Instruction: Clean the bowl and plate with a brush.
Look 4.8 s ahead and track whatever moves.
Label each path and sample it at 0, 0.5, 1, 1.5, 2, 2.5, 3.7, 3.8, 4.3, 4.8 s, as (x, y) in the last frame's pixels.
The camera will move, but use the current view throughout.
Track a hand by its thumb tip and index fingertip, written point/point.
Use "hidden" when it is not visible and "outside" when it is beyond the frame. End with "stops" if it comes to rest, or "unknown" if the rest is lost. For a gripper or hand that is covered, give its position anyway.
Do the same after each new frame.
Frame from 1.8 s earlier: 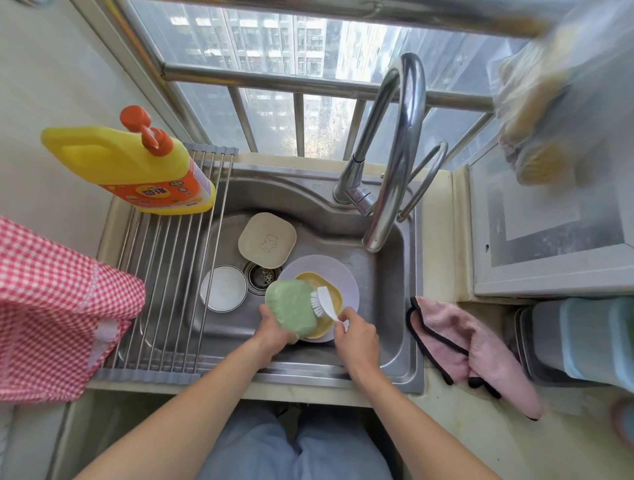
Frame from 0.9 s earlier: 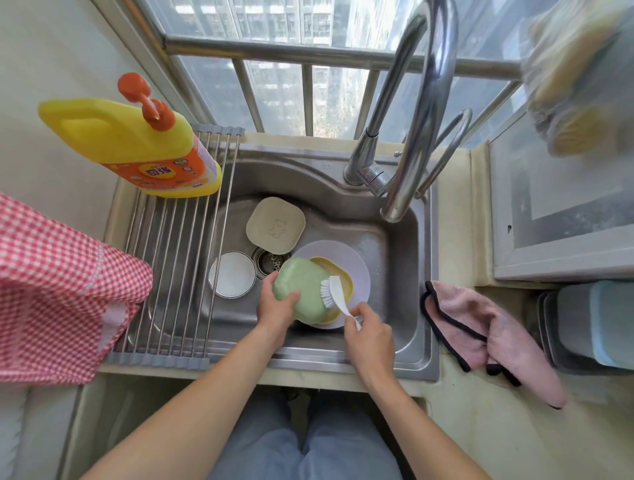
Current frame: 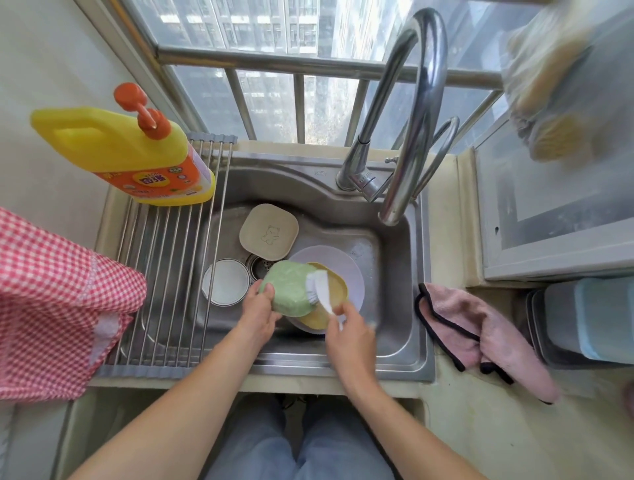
green square dish: (289, 288) (287, 297) (290, 289) (288, 278) (273, 225) (266, 225) stops
yellow square dish: (325, 299) (325, 299) (325, 299) (325, 299) (325, 299) (325, 299) (314, 295) (312, 298) stops
white dish brush: (326, 300) (332, 283) (328, 274) (334, 291) (327, 285) (338, 297) (316, 299) (308, 300) (326, 296) (328, 296)
left hand: (271, 288)/(267, 281) (271, 279)/(266, 274) (289, 277)/(280, 269) (282, 270)/(276, 268) (272, 244)/(276, 246) (277, 258)/(275, 257) (282, 303)/(289, 309) (281, 302)/(289, 309) (282, 297)/(286, 300) (277, 301)/(285, 310)
right hand: (337, 319)/(332, 316) (345, 301)/(343, 304) (346, 291)/(343, 296) (348, 301)/(344, 303) (340, 299)/(339, 302) (349, 309)/(348, 306) (333, 309)/(326, 305) (326, 308)/(321, 305) (346, 312)/(334, 303) (347, 311)/(338, 308)

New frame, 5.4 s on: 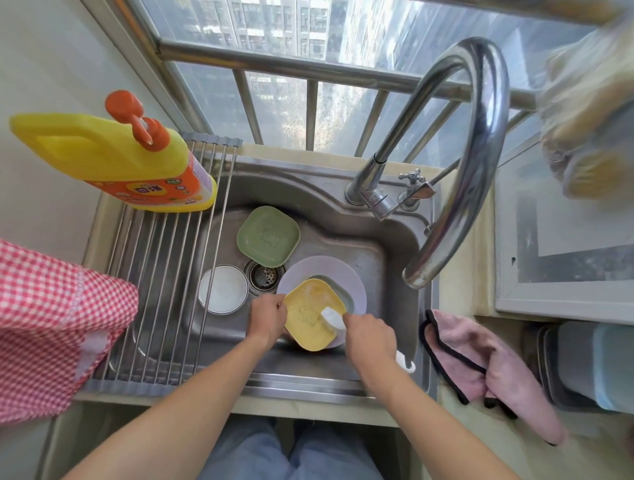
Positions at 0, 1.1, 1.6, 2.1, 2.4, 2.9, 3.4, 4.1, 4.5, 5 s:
white dish brush: (339, 322) (328, 332) (324, 308) (324, 305) (330, 307) (327, 305) (342, 318) (326, 309) (333, 309) (314, 312)
left hand: (277, 310)/(283, 317) (280, 307)/(296, 301) unknown
right hand: (362, 335)/(349, 324) (356, 341)/(340, 331) (339, 332)/(329, 312) (345, 327)/(334, 310) (351, 332)/(340, 314) (352, 327)/(339, 310) (356, 338)/(348, 320) (344, 325)/(334, 320) (356, 332)/(341, 320) (325, 332)/(320, 327)

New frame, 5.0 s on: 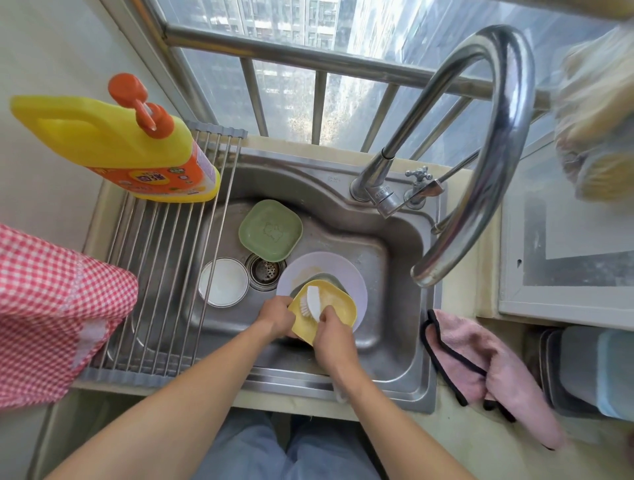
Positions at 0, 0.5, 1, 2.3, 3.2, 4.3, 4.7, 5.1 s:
white dish brush: (315, 308) (311, 312) (302, 323) (324, 302) (321, 331) stops
right hand: (325, 329)/(321, 324) (321, 327)/(317, 330) (313, 346)/(308, 334) (345, 328)/(333, 314) (342, 337)/(331, 328) (342, 335)/(332, 335) (340, 339)/(334, 341) (341, 338)/(334, 341)

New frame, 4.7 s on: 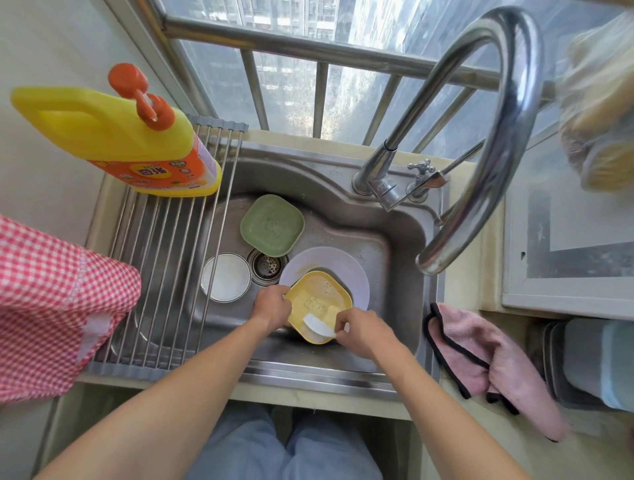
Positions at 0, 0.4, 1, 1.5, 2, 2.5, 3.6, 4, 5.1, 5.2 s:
yellow square dish: (318, 306) (317, 305) (318, 302) (317, 304) (318, 302) (311, 307) (295, 314) (299, 316) stops
white dish brush: (325, 330) (325, 330) (310, 312) (312, 313) (336, 299) (340, 299) (316, 282) stops
left hand: (279, 307)/(293, 307) (278, 307)/(291, 306) (283, 305)/(294, 305) (280, 309)/(293, 306) (293, 319)/(299, 321) (285, 300)/(292, 305) (269, 298)/(276, 304) (273, 299)/(281, 302) (282, 286)/(293, 290) (285, 286)/(297, 287)
right hand: (343, 332)/(337, 335) (343, 331)/(336, 335) (327, 321)/(321, 321) (332, 321)/(330, 322) (354, 309)/(348, 307) (354, 308)/(350, 305) (339, 286)/(332, 291) (335, 282)/(332, 285) stops

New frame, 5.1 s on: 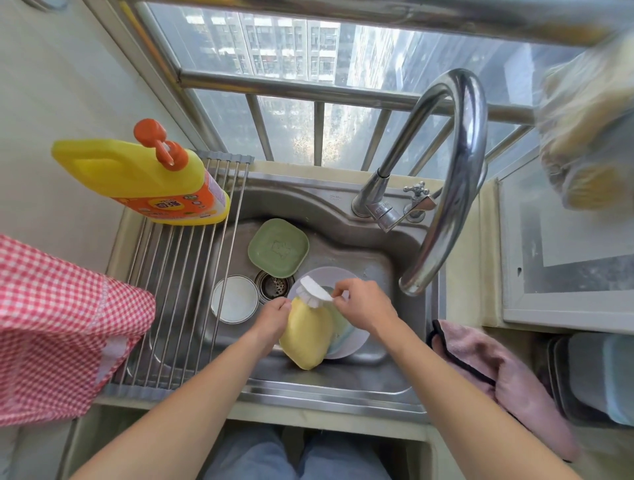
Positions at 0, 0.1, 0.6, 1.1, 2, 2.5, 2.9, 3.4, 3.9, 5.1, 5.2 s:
white dish brush: (322, 294) (321, 297) (327, 296) (314, 314) (320, 337) (319, 323) (319, 320) (314, 324) (323, 351) (324, 341) (340, 344)
left hand: (288, 306)/(299, 310) (291, 306)/(303, 307) (295, 310)/(305, 309) (296, 324)/(306, 316) (310, 336)/(312, 318) (304, 334)/(307, 318) (307, 335)/(307, 322) (305, 336)/(305, 322) (300, 337)/(300, 321) (299, 331)/(295, 330) (297, 329)/(293, 331)
right hand: (339, 299)/(335, 300) (338, 300)/(336, 302) (345, 302)/(336, 303) (334, 326)/(326, 323) (343, 360)/(329, 345) (340, 353)/(328, 338) (339, 350)/(329, 338) (330, 352)/(322, 343) (338, 373)/(335, 371) (340, 361)/(332, 355) (352, 360)/(343, 354)

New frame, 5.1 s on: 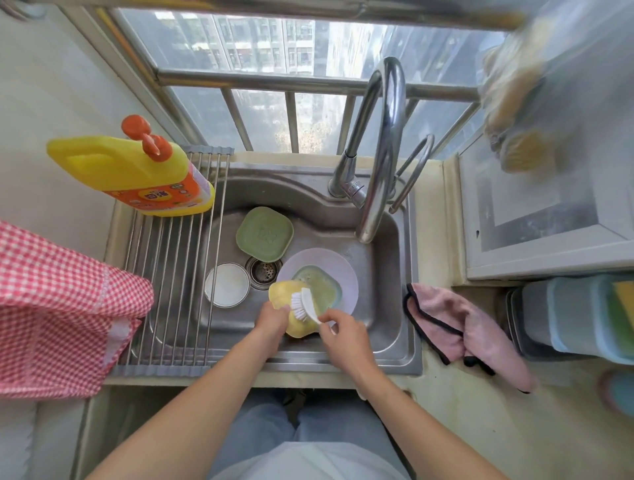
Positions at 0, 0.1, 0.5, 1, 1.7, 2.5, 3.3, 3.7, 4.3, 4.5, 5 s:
white dish brush: (311, 311) (326, 313) (327, 311) (312, 312) (308, 316) (337, 302) (306, 319) (315, 294) (313, 303) (322, 298) (315, 300)
left hand: (289, 306)/(285, 307) (287, 305)/(284, 308) (285, 306)/(284, 310) (285, 299)/(285, 303) (283, 301)/(286, 303) (275, 295)/(275, 299) (278, 302)/(282, 296) (279, 308)/(282, 301) (269, 298)/(272, 296) (272, 299)/(276, 301) (286, 306)/(275, 278)
right hand: (327, 326)/(319, 322) (337, 325)/(330, 321) (340, 329)/(339, 327) (328, 335)/(325, 331) (327, 336)/(332, 339) (349, 323)/(353, 328) (329, 338)/(334, 342) (330, 312)/(330, 315) (330, 323)/(335, 326) (335, 317)/(337, 318) (330, 319)/(333, 320)

